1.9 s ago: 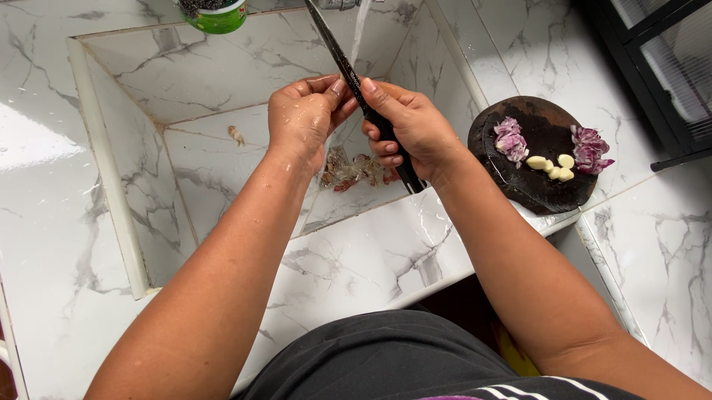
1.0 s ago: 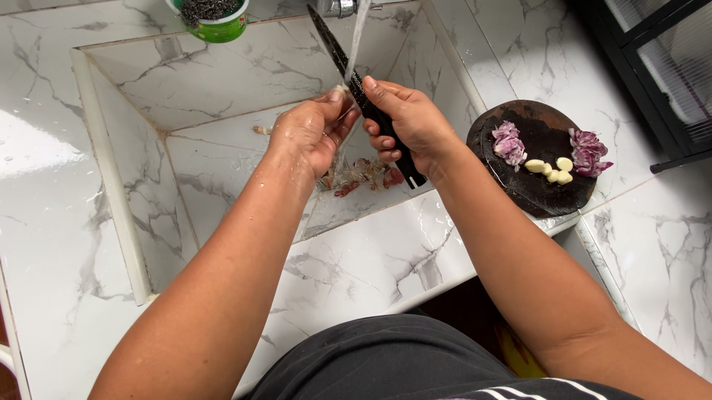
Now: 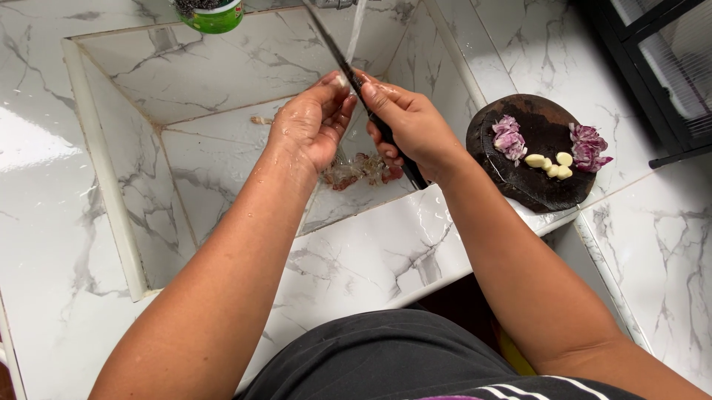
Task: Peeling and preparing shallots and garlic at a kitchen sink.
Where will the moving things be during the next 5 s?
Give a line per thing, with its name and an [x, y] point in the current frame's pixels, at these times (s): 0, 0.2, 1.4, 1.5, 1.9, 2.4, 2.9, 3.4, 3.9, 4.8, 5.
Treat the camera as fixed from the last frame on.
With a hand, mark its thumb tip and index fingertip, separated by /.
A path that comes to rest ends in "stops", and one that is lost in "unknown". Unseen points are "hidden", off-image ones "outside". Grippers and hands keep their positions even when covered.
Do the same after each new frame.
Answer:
right hand: [367, 86]/[351, 78] [356, 107]/[350, 77] [354, 113]/[349, 82] [354, 110]/[350, 83] [363, 97]/[352, 80] [351, 110]/[346, 81] [351, 110]/[348, 78] [351, 103]/[343, 78] [361, 88]/[345, 88] [368, 73]/[362, 105] [368, 72]/[361, 103]

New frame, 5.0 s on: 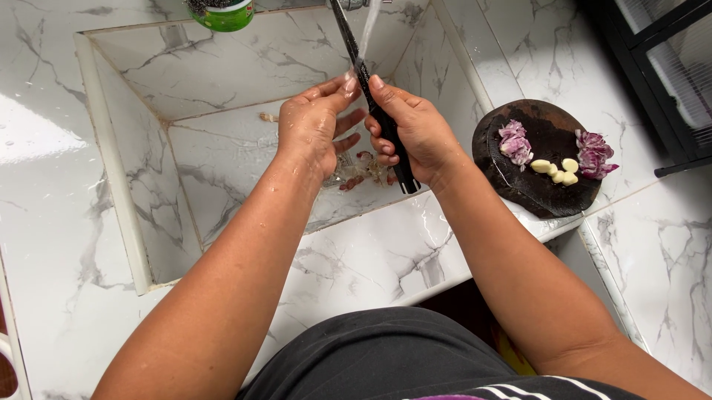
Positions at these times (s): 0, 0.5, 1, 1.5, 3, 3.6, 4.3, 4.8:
black kitchen knife: [368, 92] [389, 96] [340, 85] [346, 80] [389, 7] [455, 51] [498, 107] [475, 109]
small garlic clove: [350, 78] [349, 82] [337, 89] [326, 95] hidden hidden hidden hidden
chrome faucet handle: hidden hidden hidden hidden [355, 11] [379, 20] stops
left hand: [352, 80]/[353, 81] [353, 83]/[354, 83] [318, 96]/[331, 90] [328, 96]/[330, 95] [343, 95]/[346, 96] [350, 125]/[349, 125] [447, 121]/[444, 133] [444, 132]/[441, 143]
right hand: [376, 76]/[369, 106] [389, 72]/[369, 84] [326, 88]/[327, 96] [351, 92]/[348, 105] [380, 2]/outside [440, 60]/[421, 62] [523, 159]/[535, 124] [546, 166]/[541, 117]

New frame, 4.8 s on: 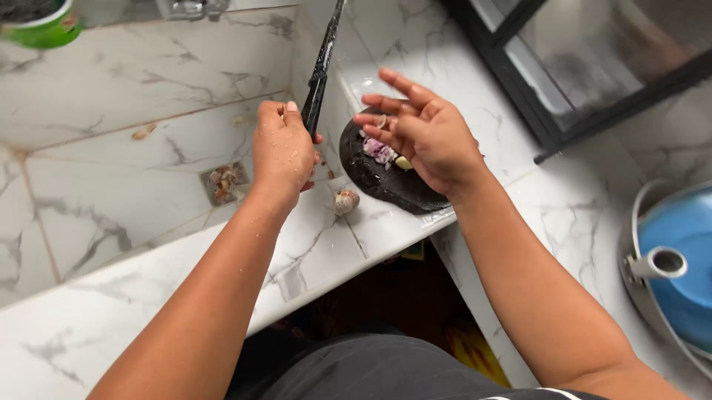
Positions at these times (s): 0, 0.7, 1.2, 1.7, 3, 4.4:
black kitchen knife: [318, 78] [278, 88] [354, 91] [364, 95] [382, 94] [384, 102]
pile of pale purple chopped shallot: [378, 149] [407, 143] [426, 139] [426, 126] [443, 120] [450, 115]
left hand: [291, 106]/[297, 118] [258, 122]/[263, 135] [333, 115]/[332, 129] [344, 118]/[343, 130] [358, 116]/[355, 126] [360, 124]/[357, 132]
right hand: [394, 123]/[380, 77] [346, 138]/[303, 134] [436, 179]/[409, 136] [430, 141]/[414, 126] [454, 117]/[453, 108] [462, 134]/[454, 129]

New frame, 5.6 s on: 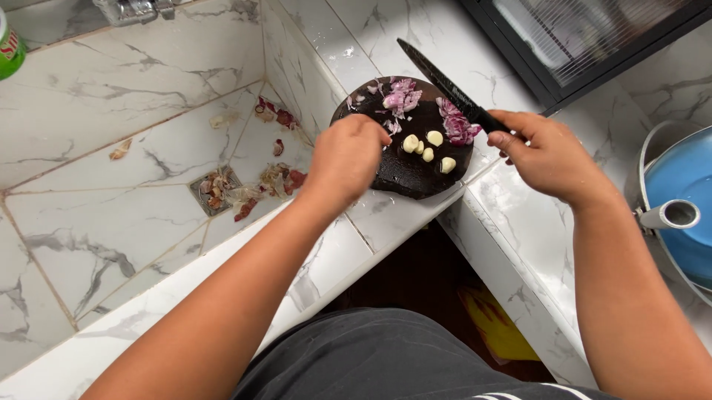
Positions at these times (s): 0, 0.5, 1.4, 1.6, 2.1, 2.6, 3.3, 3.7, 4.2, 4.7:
black kitchen knife: [472, 110] [469, 140] [438, 187] [435, 197] [447, 163] [470, 150] [451, 136] [443, 143] [466, 142] [469, 120]
left hand: [370, 130]/[382, 138] [410, 148]/[406, 135] [388, 121]/[374, 117] [370, 111]/[373, 108] [375, 108]/[362, 109] [384, 131]/[386, 116] [374, 114]/[368, 110] [362, 116]/[354, 104] [359, 113]/[357, 103] [379, 108]/[365, 76]
right hand: [491, 139]/[485, 118] [484, 166]/[477, 149] [451, 216]/[455, 200] [458, 224]/[455, 204] [472, 186]/[466, 168] [511, 174]/[501, 154] [482, 152]/[469, 133] [471, 157]/[460, 136] [494, 159]/[487, 144] [485, 141]/[480, 127]

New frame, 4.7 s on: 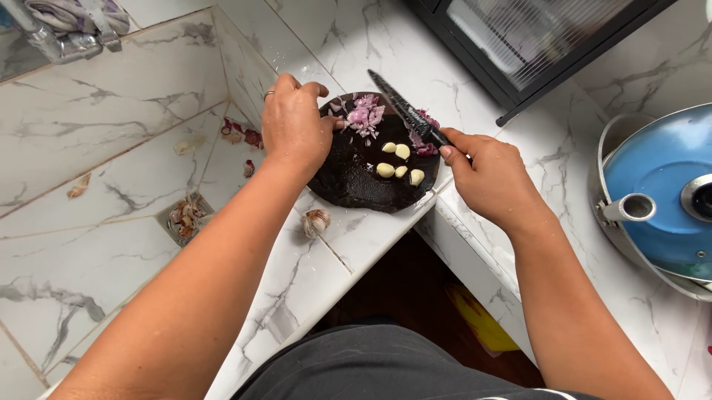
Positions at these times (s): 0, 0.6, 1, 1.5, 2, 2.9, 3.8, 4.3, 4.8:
black kitchen knife: [428, 130] [429, 137] [374, 177] [378, 170] [414, 168] [411, 148] [419, 169] [432, 168] [425, 184]
left hand: [340, 124]/[323, 93] [335, 109]/[342, 101] [323, 103]/[323, 103] [336, 130]/[334, 125] [348, 129]/[345, 122] [359, 142]/[343, 107] [372, 143]/[349, 103] [357, 122]/[356, 120] [383, 178]/[374, 166]
right hand: [445, 151]/[441, 135] [448, 161]/[441, 135] [382, 201]/[382, 171] [393, 201]/[394, 172] [428, 196]/[428, 167] [426, 174]/[422, 150] [434, 198]/[436, 171] [446, 204]/[450, 177] [439, 228]/[444, 205]

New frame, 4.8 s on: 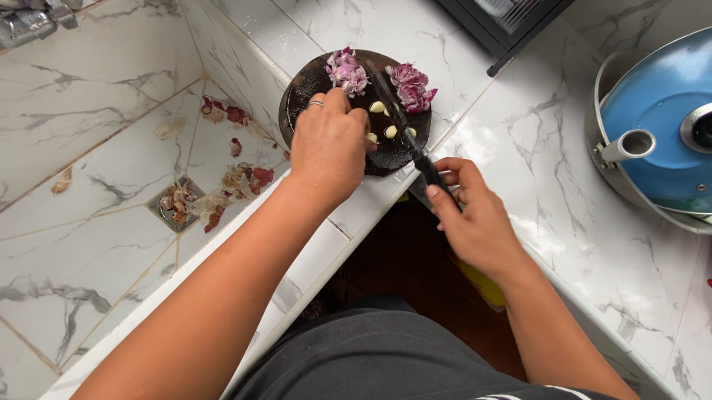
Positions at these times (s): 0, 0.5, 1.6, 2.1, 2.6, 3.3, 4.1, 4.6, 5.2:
black kitchen knife: [414, 147] [387, 120] [368, 59] [385, 167] [382, 154] [378, 160] [433, 166] [419, 134] [404, 149]
large peeled garlic clove: [370, 139] hidden [358, 131] stops
left hand: [370, 145]/[359, 132] [363, 136]/[357, 132] [328, 84]/[335, 63] [400, 100]/[387, 79] [447, 99]/[432, 73] [412, 69]/[405, 42] [388, 171]/[409, 153] [450, 162]/[441, 156] [368, 150]/[345, 133]
right hand: [431, 191]/[436, 167] [402, 143]/[393, 133] [373, 92]/[381, 74] [396, 189]/[393, 158] [398, 189]/[398, 174] [401, 183]/[393, 167] [628, 169]/[467, 111] [449, 177]/[420, 156] [429, 189]/[430, 187]

